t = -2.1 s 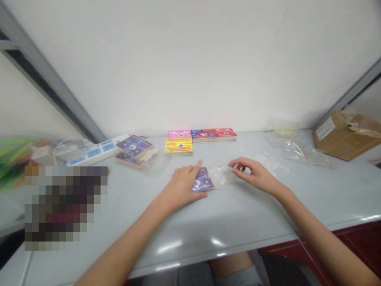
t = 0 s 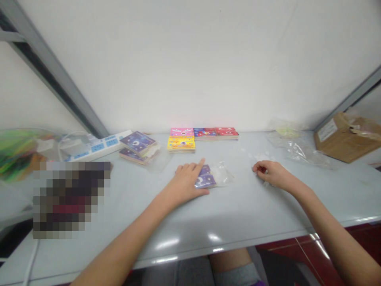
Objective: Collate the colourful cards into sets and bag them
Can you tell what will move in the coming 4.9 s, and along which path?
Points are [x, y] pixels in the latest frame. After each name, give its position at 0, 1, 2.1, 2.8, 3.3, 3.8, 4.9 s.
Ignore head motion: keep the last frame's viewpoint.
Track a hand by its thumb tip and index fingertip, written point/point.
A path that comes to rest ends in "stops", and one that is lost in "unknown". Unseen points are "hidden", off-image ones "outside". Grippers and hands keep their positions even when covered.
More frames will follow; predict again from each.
clear bag of purple cards: [207, 176] [207, 176] [144, 139] [138, 139] [137, 138] [141, 143] [140, 143]
clear bag of purple cards: [135, 156] [135, 156] hidden hidden [144, 161] [171, 175] [207, 178]
left hand: [209, 192]/[205, 160] [206, 189]/[206, 158] [140, 145]/[146, 135] [146, 155]/[147, 141] [146, 148]/[146, 139] [151, 153]/[151, 145] unknown
right hand: [262, 173]/[255, 173] [232, 162]/[227, 158] [155, 139]/[154, 138] [155, 158]/[156, 163] [154, 167]/[156, 169] [198, 180]/[200, 185] [239, 179]/[241, 185]

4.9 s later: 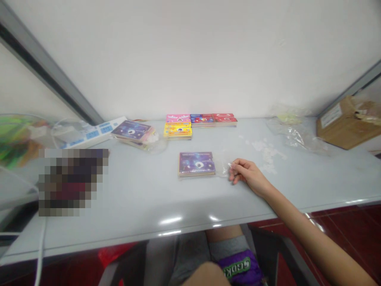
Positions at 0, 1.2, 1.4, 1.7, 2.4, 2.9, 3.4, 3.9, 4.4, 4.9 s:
right hand: [231, 165]/[233, 171] [231, 164]/[234, 171] [232, 165]/[233, 171] [232, 165]/[234, 170] [256, 166]/[254, 161] [242, 158]/[240, 160] [249, 145]/[247, 141] [254, 149]/[254, 151] [231, 153]/[229, 149] [244, 143]/[244, 143]

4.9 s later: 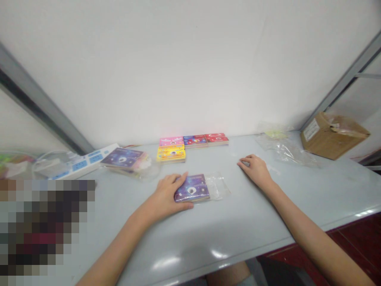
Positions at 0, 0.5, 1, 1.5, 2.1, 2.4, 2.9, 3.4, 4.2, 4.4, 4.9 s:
right hand: [239, 162]/[239, 161] [235, 163]/[232, 160] [244, 162]/[245, 163] [231, 161]/[229, 152] [237, 157]/[235, 154] [230, 161]/[227, 159] [241, 161]/[242, 153] [258, 165]/[255, 162] [223, 174]/[220, 171] [232, 168]/[230, 165] [257, 166]/[255, 162]

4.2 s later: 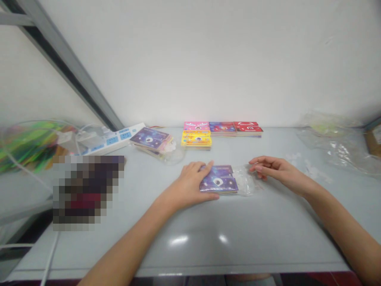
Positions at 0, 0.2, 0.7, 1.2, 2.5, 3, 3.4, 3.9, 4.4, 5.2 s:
clear bag of purple cards: [220, 180] [220, 179] [223, 178] [224, 179] [221, 169] [223, 176] [199, 147] [149, 137] [143, 130] [143, 130]
left hand: [219, 199]/[215, 164] [219, 199]/[215, 164] [218, 196]/[214, 162] [217, 195]/[213, 162] [211, 183]/[209, 151] [220, 189]/[222, 158] [191, 157]/[200, 134] [146, 143]/[159, 129] [170, 138]/[182, 125] [205, 150]/[206, 144]
right hand: [258, 168]/[251, 165] [267, 163]/[262, 159] [295, 164]/[292, 160] [291, 160]/[295, 160] [253, 166]/[238, 155] [235, 179]/[226, 163] [243, 166]/[232, 161] [239, 168]/[230, 168] [222, 151]/[219, 151] [216, 140]/[218, 143]

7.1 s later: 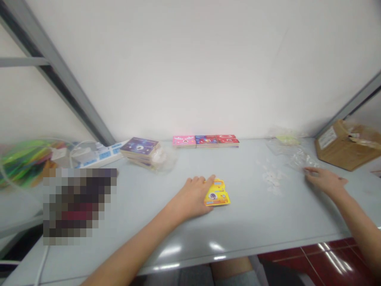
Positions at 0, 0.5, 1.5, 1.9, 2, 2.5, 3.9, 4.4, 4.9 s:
stack of yellow cards: [214, 193] [212, 193] [196, 163] [213, 177] [216, 183] [218, 174] [230, 172] [233, 176] [233, 176]
clear plastic bag: [305, 160] [298, 164] [202, 179] [186, 177] [181, 176] [181, 176] [200, 176] [198, 171] [202, 170]
left hand: [213, 209]/[215, 179] [211, 212]/[212, 180] [195, 178]/[192, 144] [207, 191]/[210, 160] [210, 194]/[215, 166] [197, 167]/[193, 154] [200, 192]/[196, 160] [198, 185]/[192, 157] [201, 184]/[196, 153]
right hand: [305, 173]/[304, 171] [314, 178]/[312, 178] [211, 164]/[202, 160] [218, 168]/[207, 169] [211, 180]/[204, 176] [213, 180]/[211, 165] [233, 161]/[234, 163] [240, 154]/[241, 160] [238, 154]/[238, 159]

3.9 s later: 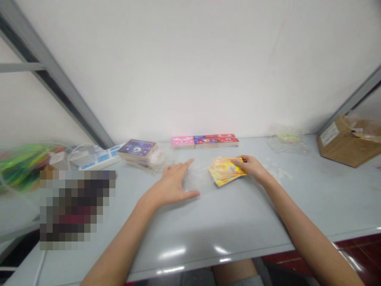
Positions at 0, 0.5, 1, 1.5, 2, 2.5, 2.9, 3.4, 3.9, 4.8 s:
clear plastic bag: [198, 176] [196, 172] [200, 171] [206, 172] [202, 168] [202, 168] [202, 169] [208, 173] [201, 158] [202, 165]
small bunch of yellow cards: hidden [231, 162] [231, 164] [208, 172] [203, 169] [202, 169] [202, 170] [205, 176] [199, 162] [201, 168]
small bunch of yellow cards: hidden hidden hidden hidden [228, 170] [242, 152] [234, 161] [219, 169] [209, 154] [203, 165]
small bunch of yellow cards: hidden hidden hidden hidden hidden hidden hidden hidden [225, 171] [234, 152]
left hand: [198, 193]/[193, 161] [197, 186]/[190, 158] [200, 185]/[194, 153] [206, 187]/[195, 154] [203, 181]/[191, 152] [200, 182]/[193, 152] [199, 181]/[194, 152] [210, 192]/[200, 155] [204, 175]/[187, 147] [200, 179]/[192, 152]
right hand: [232, 161]/[233, 163] [239, 153]/[240, 159] [237, 153]/[237, 158] [229, 158]/[225, 159] [233, 166]/[234, 160] [255, 144]/[254, 139] [243, 150]/[243, 145] [230, 157]/[228, 156] [232, 166]/[233, 160] [248, 146]/[247, 151]

